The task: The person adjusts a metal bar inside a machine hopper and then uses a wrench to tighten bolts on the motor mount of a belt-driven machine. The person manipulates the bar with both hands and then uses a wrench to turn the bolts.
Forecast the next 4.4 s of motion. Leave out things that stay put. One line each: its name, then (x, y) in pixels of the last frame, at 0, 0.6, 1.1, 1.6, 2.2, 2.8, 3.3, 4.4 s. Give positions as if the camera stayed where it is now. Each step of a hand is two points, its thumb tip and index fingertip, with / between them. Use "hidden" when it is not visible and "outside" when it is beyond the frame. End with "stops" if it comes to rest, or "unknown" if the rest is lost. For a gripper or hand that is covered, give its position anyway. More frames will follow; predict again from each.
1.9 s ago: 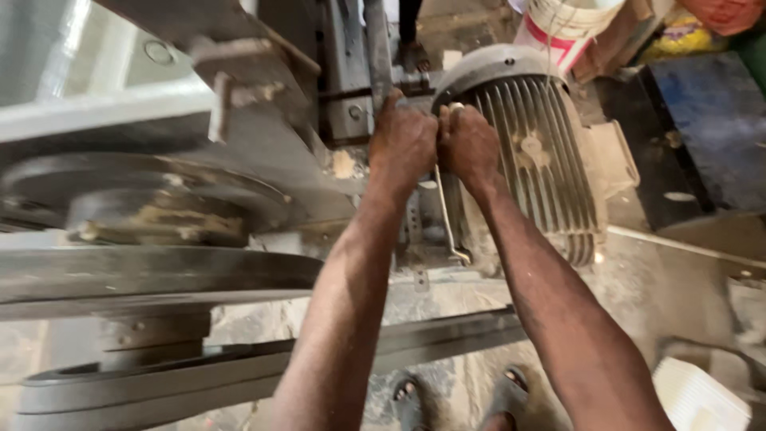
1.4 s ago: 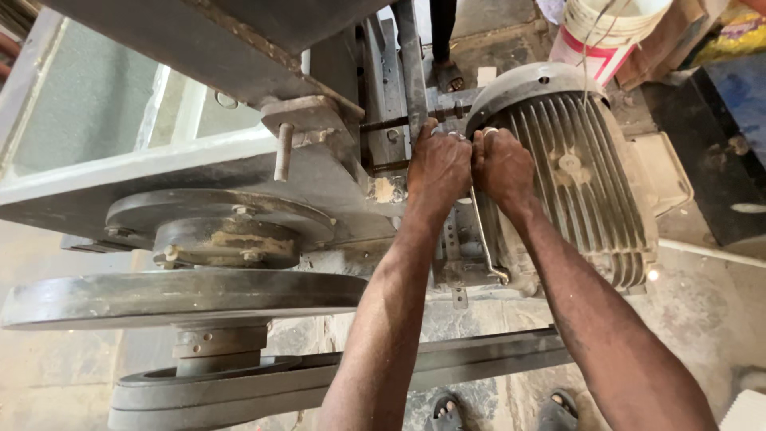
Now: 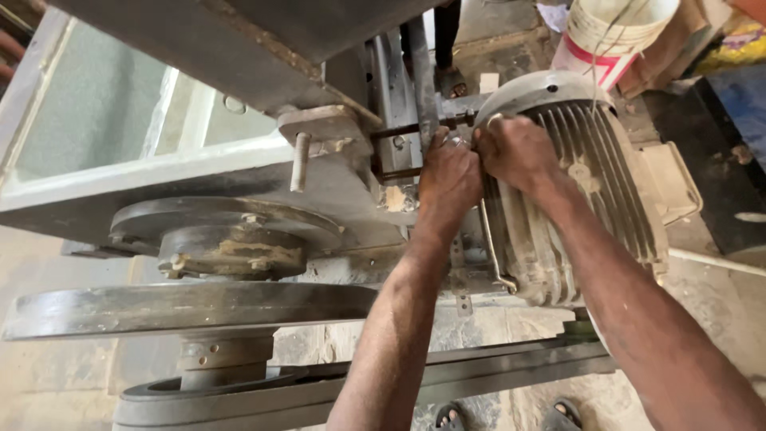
long steel ring wrench: (490, 238) (486, 232) (493, 237) (482, 229) (496, 228) (496, 221) (493, 212) (490, 212)
left hand: (470, 161)/(471, 165) (468, 159)/(471, 171) (471, 168)/(472, 170) (469, 161)/(477, 158) (475, 158)/(474, 166) (474, 159)/(472, 169) (471, 131)/(475, 142) (464, 142)/(464, 145)
right hand: (476, 131)/(488, 136) (482, 133)/(492, 150) (488, 126)/(501, 139) (472, 103)/(476, 99) (484, 113)/(490, 132) (486, 113)/(490, 130) (488, 30)/(486, 14) (472, 105)/(484, 103)

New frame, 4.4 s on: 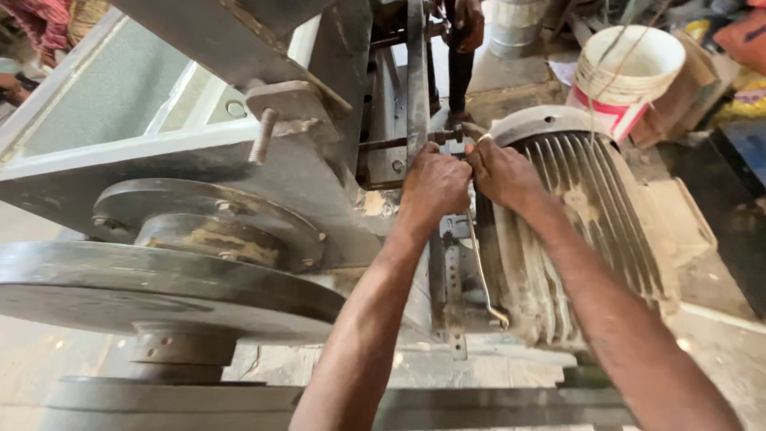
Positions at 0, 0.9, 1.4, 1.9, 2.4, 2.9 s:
long steel ring wrench: (478, 257) (469, 254) (466, 253) (477, 260) (482, 285) (487, 283)
left hand: (457, 184)/(457, 187) (461, 180)/(462, 186) (458, 171)/(455, 184) (469, 179)/(466, 189) (480, 198)/(476, 212) (482, 199)/(477, 208)
right hand: (469, 150)/(481, 150) (478, 159)/(485, 163) (474, 154)/(484, 151) (484, 163)/(494, 156) (492, 180)/(496, 180) (496, 174)/(498, 182)

